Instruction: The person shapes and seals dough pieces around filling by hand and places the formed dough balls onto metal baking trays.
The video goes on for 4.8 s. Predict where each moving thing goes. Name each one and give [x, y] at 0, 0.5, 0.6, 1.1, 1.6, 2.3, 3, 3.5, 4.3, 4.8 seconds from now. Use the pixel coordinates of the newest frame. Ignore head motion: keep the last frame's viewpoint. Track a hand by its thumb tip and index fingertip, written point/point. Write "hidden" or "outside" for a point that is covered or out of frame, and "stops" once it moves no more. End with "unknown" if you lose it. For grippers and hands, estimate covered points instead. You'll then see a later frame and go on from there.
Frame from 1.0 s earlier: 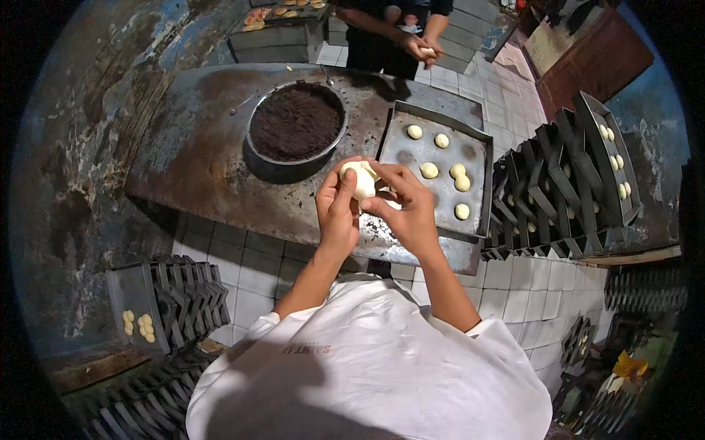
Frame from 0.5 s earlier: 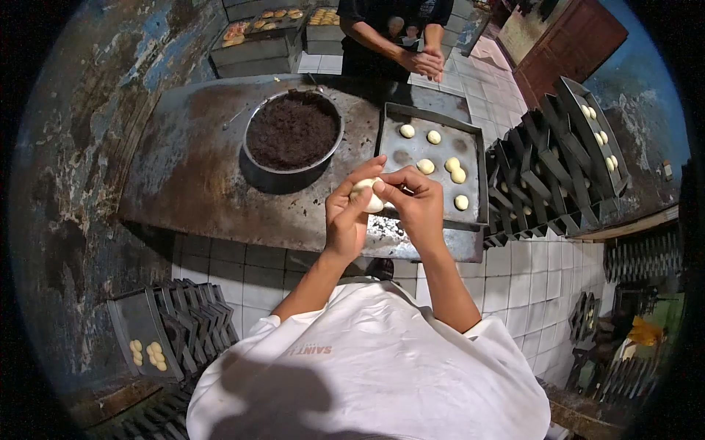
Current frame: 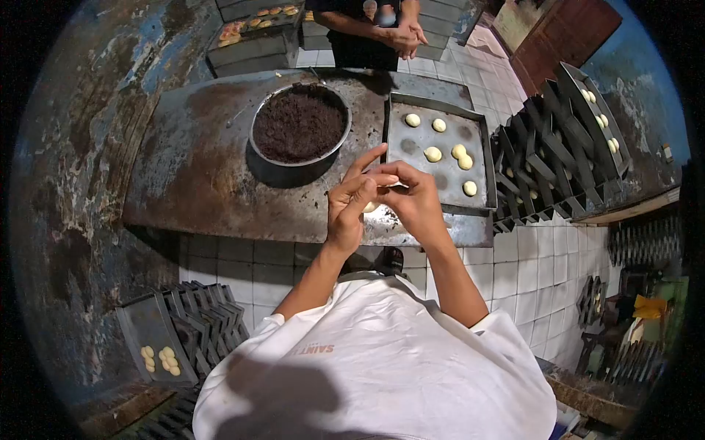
pale dough ball: [372, 200] [382, 205] [392, 204] [447, 188] [444, 184] [440, 179] stops
pale dough ball: [433, 154] [433, 154] [433, 154] [433, 154] [435, 152] [425, 156] [412, 190] [315, 198] [287, 195] [372, 178]
metal spoon: hidden [441, 217] [441, 217] [441, 217] [441, 217] [441, 217] [429, 219] [421, 220] [322, 146] [392, 180]
dollop of dark chocolate filling: hidden hidden hidden hidden hidden hidden hidden hidden [317, 154] [379, 178]
left hand: [366, 180]/[389, 174] [376, 184]/[389, 185] [390, 183]/[401, 182] [426, 199]/[428, 194] [382, 230]/[380, 229] [418, 168]/[415, 167] [396, 177]/[411, 175] [297, 190]/[307, 189] [264, 188]/[275, 184] [353, 167]/[366, 160]
right hand: [370, 189]/[371, 185] [390, 203]/[389, 192] [399, 192]/[401, 186] [449, 190]/[450, 179] [428, 170]/[425, 152] [437, 152]/[432, 149] [429, 196]/[424, 201] [430, 225]/[433, 220] [335, 139]/[332, 138] [394, 188]/[399, 185]

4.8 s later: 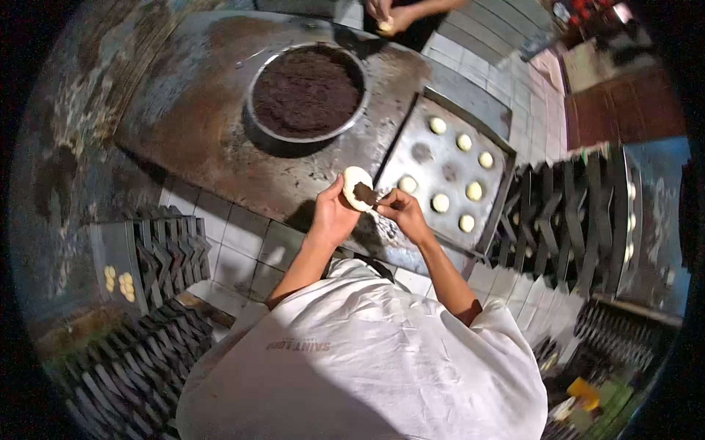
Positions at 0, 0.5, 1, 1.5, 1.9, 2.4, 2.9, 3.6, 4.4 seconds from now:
pale dough ball: [358, 188] [430, 243] [419, 260] [355, 254] [306, 256] [264, 283] [237, 288] [266, 275] [434, 251]
metal spoon: [377, 202] [418, 254] [411, 264] [411, 264] [411, 264] [411, 264] [411, 264] [411, 264] hidden
dollop of dark chocolate filling: [363, 194] [409, 232] [402, 247] hidden hidden hidden hidden hidden hidden
left hand: [338, 174]/[355, 170] [392, 216]/[406, 212] [371, 220]/[400, 221] [339, 240]/[350, 220] [313, 220]/[315, 203] [293, 243]/[302, 230] [258, 231]/[292, 230] [285, 227]/[300, 219] [409, 211]/[422, 201]
right hand: [378, 209]/[385, 207] [421, 253]/[422, 255] [424, 241]/[418, 230] [362, 255]/[365, 232] [323, 261]/[327, 238] [307, 253]/[318, 234] [290, 243]/[299, 227] [303, 233]/[311, 219] [422, 223]/[423, 214]

